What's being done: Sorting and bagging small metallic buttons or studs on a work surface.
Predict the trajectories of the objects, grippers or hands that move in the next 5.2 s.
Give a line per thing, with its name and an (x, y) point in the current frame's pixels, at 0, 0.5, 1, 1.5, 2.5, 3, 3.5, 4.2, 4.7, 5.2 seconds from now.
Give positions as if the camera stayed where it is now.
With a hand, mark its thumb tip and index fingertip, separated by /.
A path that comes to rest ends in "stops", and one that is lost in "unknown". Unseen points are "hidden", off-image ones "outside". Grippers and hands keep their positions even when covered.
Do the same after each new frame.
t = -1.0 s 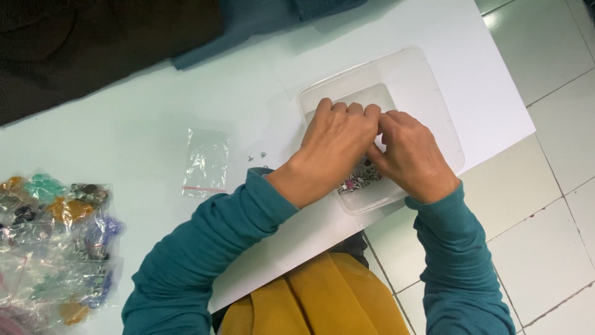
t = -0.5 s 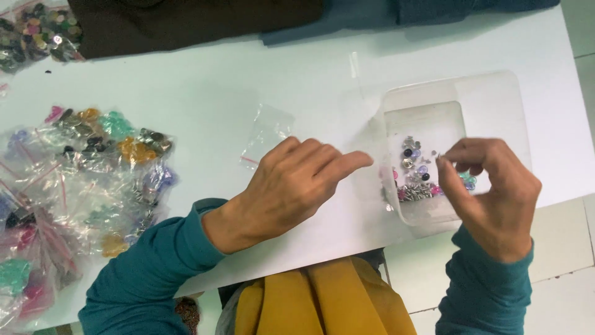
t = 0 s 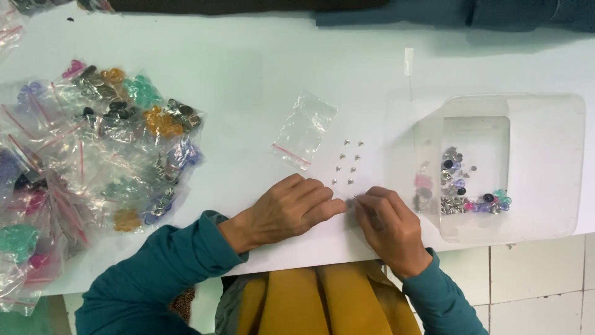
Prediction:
small clear zip bag: (304, 129) (304, 129) (304, 129) (305, 122) (286, 115) stops
bunch of small silver studs: (349, 163) (349, 163) (349, 163) (349, 164) (354, 154) stops
small silver stud: (351, 202) (345, 194) (345, 192) (345, 179) hidden hidden hidden hidden hidden hidden
left hand: (334, 207)/(344, 202) (336, 207)/(342, 199) (328, 199)/(337, 187) (335, 180)/(333, 171) (345, 165)/(345, 141) (345, 164)/(346, 141) (344, 165)/(343, 147) (343, 164)/(348, 151) (361, 169)/(366, 163) (462, 166)/(474, 163)
right hand: (357, 202)/(358, 200) (352, 196)/(350, 193) (350, 196)/(349, 191) (352, 182)/(351, 177) (369, 163)/(370, 141) (367, 164)/(363, 143) (367, 164)/(361, 150) (368, 167)/(363, 155) (374, 216)/(361, 211) (507, 175)/(505, 161)

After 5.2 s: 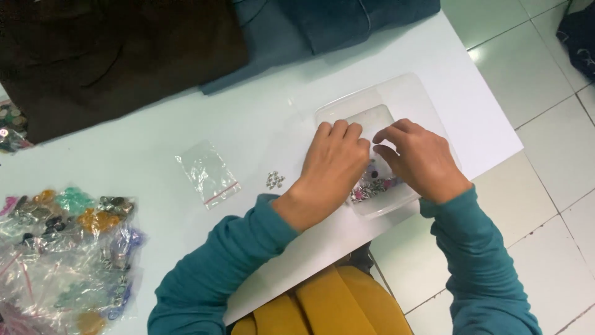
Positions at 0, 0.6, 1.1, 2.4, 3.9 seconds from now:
left hand: (351, 157)/(355, 151) (349, 145)/(351, 142) (347, 144)/(349, 139) (279, 202)/(277, 197) (350, 146)/(352, 143)
right hand: (386, 149)/(380, 140) (374, 152)/(373, 147) (378, 153)/(377, 147) (291, 201)/(284, 199) (386, 155)/(383, 149)

